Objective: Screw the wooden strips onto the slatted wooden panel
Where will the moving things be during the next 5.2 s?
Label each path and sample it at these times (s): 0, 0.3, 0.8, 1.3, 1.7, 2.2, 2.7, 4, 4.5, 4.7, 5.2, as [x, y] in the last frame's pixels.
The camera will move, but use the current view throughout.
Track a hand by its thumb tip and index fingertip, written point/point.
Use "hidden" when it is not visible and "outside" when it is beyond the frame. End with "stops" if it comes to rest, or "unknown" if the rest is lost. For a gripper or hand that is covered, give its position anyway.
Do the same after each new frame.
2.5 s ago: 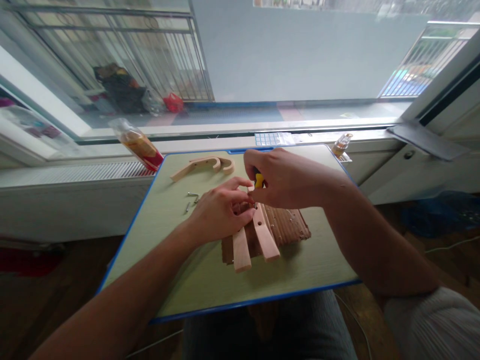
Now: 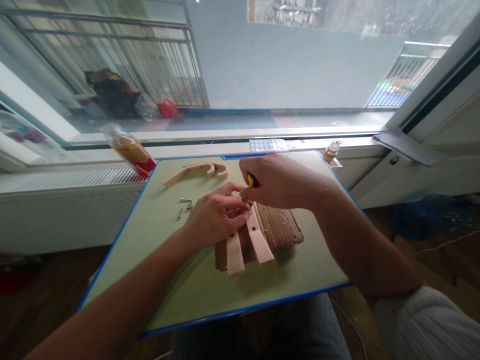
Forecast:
right hand: [249, 190]/[251, 187] [257, 197]/[251, 191] [253, 191]/[252, 191] [247, 189]/[247, 188] [249, 199]/[247, 191] [258, 196]/[249, 194] [249, 191]/[247, 186] [241, 193]/[243, 191] [255, 196]/[250, 193] [259, 195]/[250, 193] [254, 192]/[250, 188]

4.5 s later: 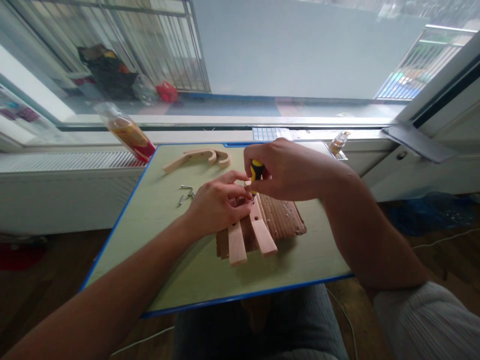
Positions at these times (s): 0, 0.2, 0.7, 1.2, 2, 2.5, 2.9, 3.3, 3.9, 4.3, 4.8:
left hand: [249, 203]/[251, 203] [249, 203]/[251, 203] [249, 202]/[252, 203] [248, 203]/[252, 201] [248, 203]/[252, 202] [248, 203]/[252, 201] [251, 203]/[251, 202] [252, 204]/[250, 203] [252, 205]/[252, 203] [249, 205]/[242, 208] [246, 205]/[240, 208]
right hand: [259, 185]/[254, 181] [264, 184]/[255, 181] [259, 181]/[255, 177] [252, 178]/[257, 174] [258, 180]/[247, 171] [247, 179]/[250, 175] [244, 175]/[253, 175] [252, 184]/[256, 181] [253, 180]/[254, 179] [252, 182]/[249, 177] [257, 181]/[242, 175]

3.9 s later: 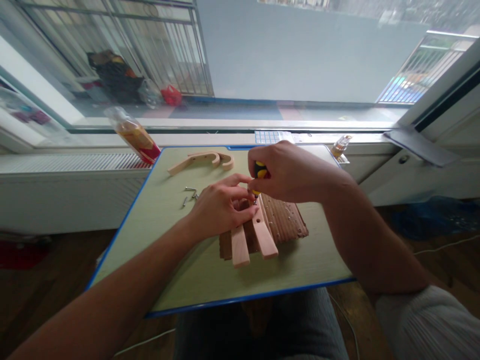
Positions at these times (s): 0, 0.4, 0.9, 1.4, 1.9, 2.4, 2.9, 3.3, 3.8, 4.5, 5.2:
left hand: [255, 207]/[255, 205] [252, 207]/[246, 210] [249, 207]/[243, 209] [254, 207]/[253, 205] [255, 214]/[249, 208] [255, 214]/[254, 205] stops
right hand: [257, 182]/[258, 181] [256, 184]/[252, 179] [261, 184]/[246, 178] [256, 181]/[259, 179] [264, 184]/[259, 180] [258, 178]/[262, 174] [255, 177]/[258, 175] [265, 188]/[258, 185] [260, 182]/[262, 179] [253, 180]/[255, 180] [263, 184]/[259, 181]

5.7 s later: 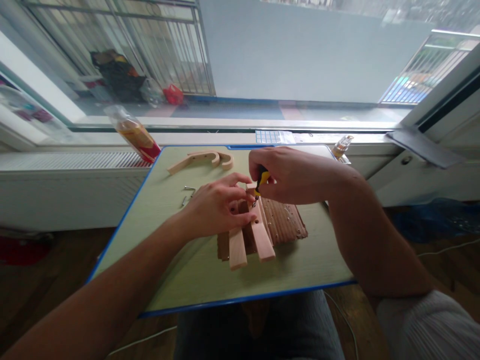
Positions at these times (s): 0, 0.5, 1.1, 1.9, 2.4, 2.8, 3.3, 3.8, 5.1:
right hand: [261, 189]/[257, 184] [255, 180]/[260, 178] [263, 188]/[253, 185] [267, 192]/[256, 188] [249, 188]/[253, 185] [265, 191]/[261, 190] [254, 188]/[267, 182] [266, 190]/[257, 184] [262, 180]/[264, 181]

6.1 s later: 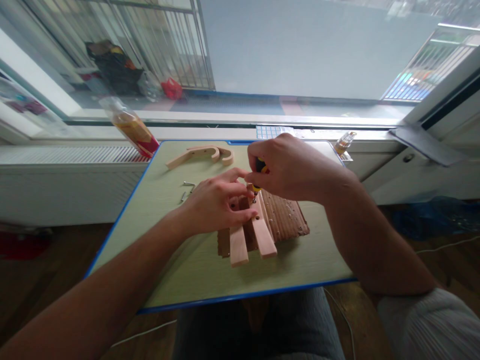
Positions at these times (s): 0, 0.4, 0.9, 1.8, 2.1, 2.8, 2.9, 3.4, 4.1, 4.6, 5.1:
right hand: [252, 175]/[256, 176] [263, 185]/[250, 183] [249, 175]/[251, 172] [252, 173]/[256, 170] [250, 174]/[254, 174] [252, 177]/[256, 175] [254, 183]/[254, 177] [252, 178]/[249, 174] [258, 186]/[241, 172] [249, 179]/[252, 178] [261, 185]/[257, 183]

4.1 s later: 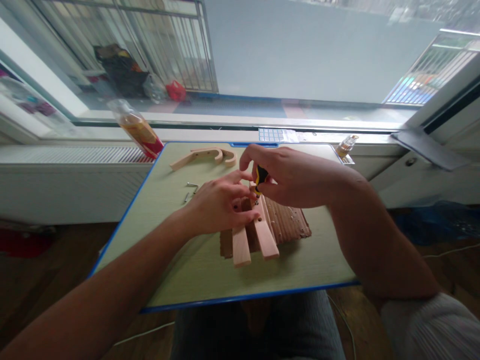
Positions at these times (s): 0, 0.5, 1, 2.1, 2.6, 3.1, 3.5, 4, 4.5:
right hand: [261, 188]/[245, 174] [253, 181]/[255, 180] [265, 187]/[260, 185] [258, 180]/[252, 177] [251, 176]/[260, 176] [266, 185]/[250, 181] [256, 180]/[257, 178] [255, 180]/[260, 178] [267, 183]/[258, 181]

